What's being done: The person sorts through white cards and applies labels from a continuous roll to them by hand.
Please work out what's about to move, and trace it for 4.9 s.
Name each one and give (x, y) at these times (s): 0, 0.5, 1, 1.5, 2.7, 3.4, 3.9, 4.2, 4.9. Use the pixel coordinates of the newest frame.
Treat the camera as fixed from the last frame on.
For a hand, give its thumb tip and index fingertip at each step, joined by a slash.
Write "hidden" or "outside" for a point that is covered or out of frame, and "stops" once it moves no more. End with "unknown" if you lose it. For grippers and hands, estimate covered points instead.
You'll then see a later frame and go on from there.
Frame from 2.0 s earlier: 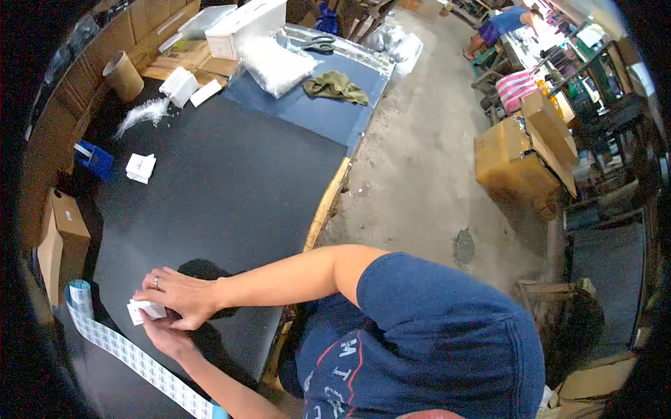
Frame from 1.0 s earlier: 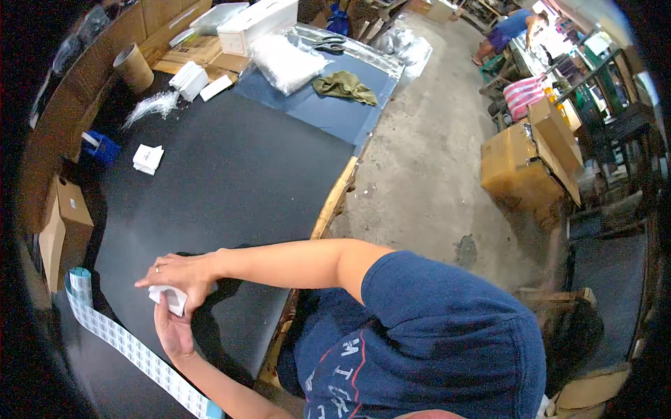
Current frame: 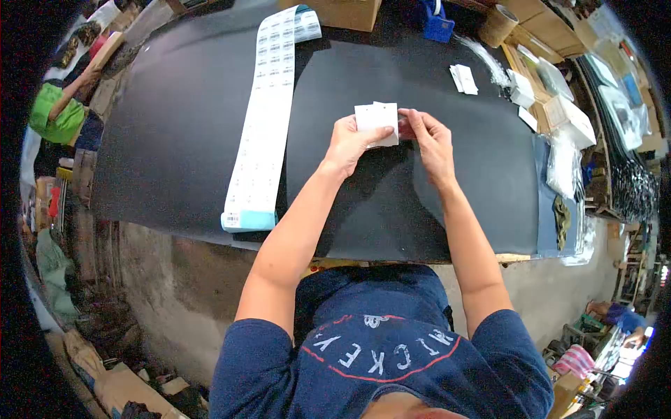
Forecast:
stack of white cards: (376, 123) (362, 121) (352, 112) (365, 117) (361, 119) (367, 120) (367, 124) (361, 120) (369, 127)
white card: hidden hidden hidden hidden hidden (427, 108) (437, 122) stops
left hand: (389, 129)/(386, 117) (375, 113)/(374, 114) (358, 107)/(363, 103) (371, 118)/(370, 108) (375, 123)/(368, 111) (380, 120)/(378, 113) (383, 124)/(379, 117) (379, 119)/(374, 113) (388, 121)/(389, 123)
right hand: (408, 114)/(399, 114) (388, 112)/(388, 95) (394, 112)/(398, 101) (378, 115)/(381, 109) (416, 112)/(422, 100) (427, 104)/(428, 92) (435, 116)/(442, 106) (394, 118)/(400, 118) (399, 126)/(396, 126)

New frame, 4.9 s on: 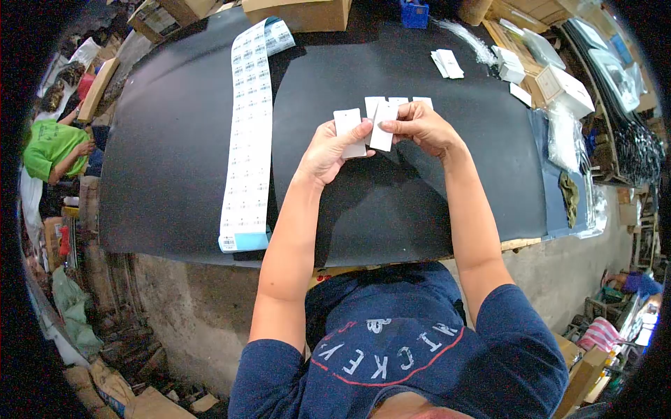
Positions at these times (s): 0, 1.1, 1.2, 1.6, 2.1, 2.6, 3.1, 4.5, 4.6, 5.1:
stack of white cards: (350, 132) (338, 126) (339, 127) (353, 131) (353, 131) (354, 132) (353, 131) (389, 143) stops
white card: (384, 126) (447, 111) stops
left hand: (368, 123)/(371, 124) (353, 114)/(354, 114) (357, 114)/(356, 115) (371, 122)/(369, 122) (373, 123)/(370, 123) (374, 123)/(372, 124) (373, 124)/(371, 124) (395, 143)/(402, 133) (397, 144)/(401, 134) (400, 148)/(393, 131)
right hand: (381, 126)/(379, 126) (448, 109)/(455, 107) (447, 109)/(455, 106) (449, 111)/(461, 107) (441, 110)/(455, 104) (439, 114)/(449, 100) (436, 113)/(443, 97) (469, 110)/(467, 96) (469, 111)/(468, 96) (417, 135)/(417, 134)

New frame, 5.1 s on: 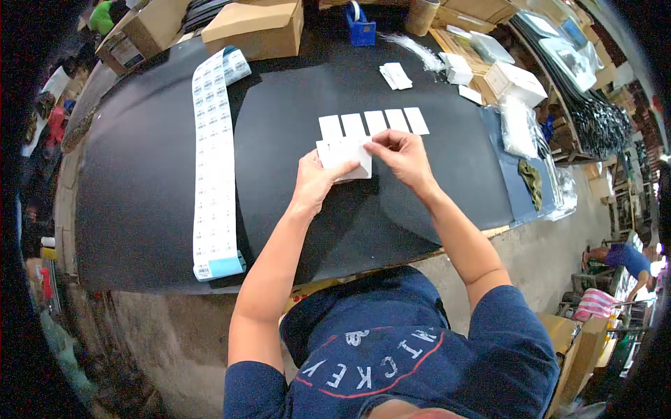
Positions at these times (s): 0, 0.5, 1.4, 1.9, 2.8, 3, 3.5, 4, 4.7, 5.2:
stack of white cards: (342, 158) (337, 154) (347, 160) (348, 159) (352, 166) (354, 163) (346, 160) (344, 158) (306, 143) (291, 135)
white card: hidden hidden hidden hidden (395, 147) (455, 106) (465, 118) (457, 123) stops
white card: hidden hidden hidden hidden hidden hidden hidden hidden (350, 158) (336, 172)
left hand: (355, 160)/(346, 146) (348, 158)/(342, 145) (358, 166)/(350, 149) (357, 161)/(353, 150) (366, 169)/(366, 157) (359, 163)/(365, 151) (358, 167)/(358, 156) (354, 163)/(350, 155) (324, 144)/(323, 143) (293, 129)/(302, 119)
right hand: (369, 147)/(369, 145) (438, 110)/(437, 107) (374, 159)/(376, 156) (454, 112)/(457, 109) (390, 144)/(392, 146) (452, 104)/(453, 107) (464, 115)/(471, 113) (374, 139)/(371, 128) (360, 140)/(359, 128) (340, 160)/(341, 148)

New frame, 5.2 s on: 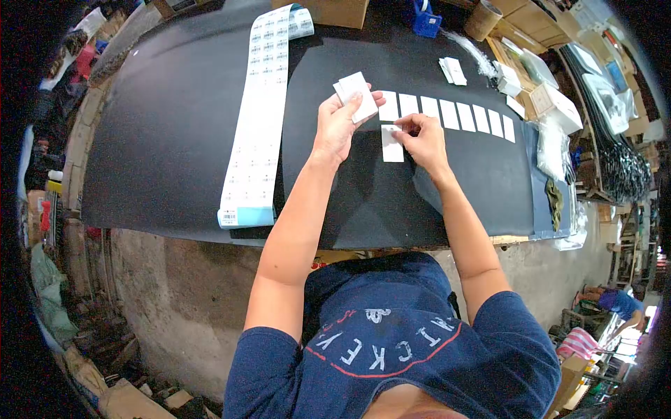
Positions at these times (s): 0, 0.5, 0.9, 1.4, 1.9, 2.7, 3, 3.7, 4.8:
stack of white cards: (355, 97) (384, 120) (374, 111) (382, 119) (389, 124) (402, 139) (404, 141) (405, 137) (410, 142)
white card: hidden (407, 128) (422, 141) (418, 145) (430, 144) stops
white card: hidden hidden hidden hidden (421, 124) (436, 145) (424, 144) stops
left hand: (360, 92)/(368, 85) (405, 127)/(400, 119) (381, 110)/(386, 106) (395, 124)/(391, 116) (402, 128)/(400, 122) (410, 140)/(410, 134) (418, 142)/(419, 136) (415, 135)/(417, 135) (418, 142)/(422, 142)
right hand: (394, 134)/(397, 123) (405, 115)/(412, 104) (421, 127)/(423, 118) (413, 138)/(421, 127) (429, 118)/(432, 108) (438, 132)/(443, 122) (444, 127)/(443, 118) (457, 134)/(461, 128) (473, 139)/(476, 133)

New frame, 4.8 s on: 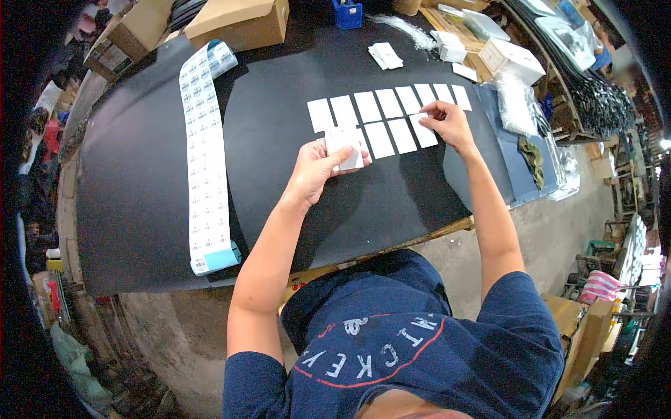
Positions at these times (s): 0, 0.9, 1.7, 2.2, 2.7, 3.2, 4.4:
stack of white cards: (344, 149) (349, 149) (354, 152) (362, 157) (354, 153) stops
white card: hidden (446, 122) (441, 126) (451, 126) (461, 126) (441, 127) (458, 127)
left hand: (351, 146)/(357, 144) (355, 150)/(363, 142) (363, 157)/(362, 153) (374, 162)/(373, 156) (364, 156)/(370, 151) stops
right hand: (420, 121)/(422, 113) (442, 111)/(444, 103) (436, 117)/(441, 110) (379, 149)/(381, 139) (457, 118)/(458, 110) (435, 115)/(441, 109) (477, 113)/(483, 105)

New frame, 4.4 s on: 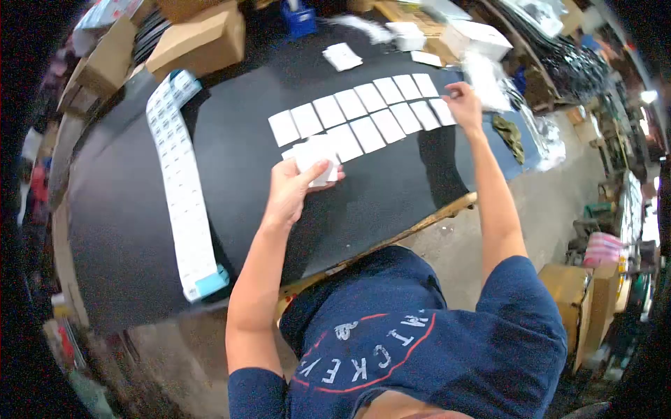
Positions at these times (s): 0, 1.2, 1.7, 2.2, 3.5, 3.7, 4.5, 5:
stack of white cards: (317, 159) (271, 146) (260, 146) (285, 149) hidden hidden hidden hidden
long strip of barcode labels: (180, 183) (180, 183) (180, 183) (180, 183) (186, 184) (184, 182) (215, 184) (224, 194)
white card: hidden hidden (336, 190) (337, 193) (325, 207) stops
left hand: (327, 160)/(330, 157) (278, 146)/(282, 142) (255, 137)/(272, 132) (282, 140)/(295, 145) (188, 300)/(170, 290) (196, 293)/(172, 282) (223, 287)/(200, 271) (242, 295)/(220, 272)
right hand: (443, 97)/(448, 89) (309, 169)/(315, 160) (334, 182)/(332, 169) (340, 174)/(339, 158) (279, 227)/(271, 212) (237, 278)/(223, 250) (266, 297)/(246, 255) (289, 300)/(279, 278)

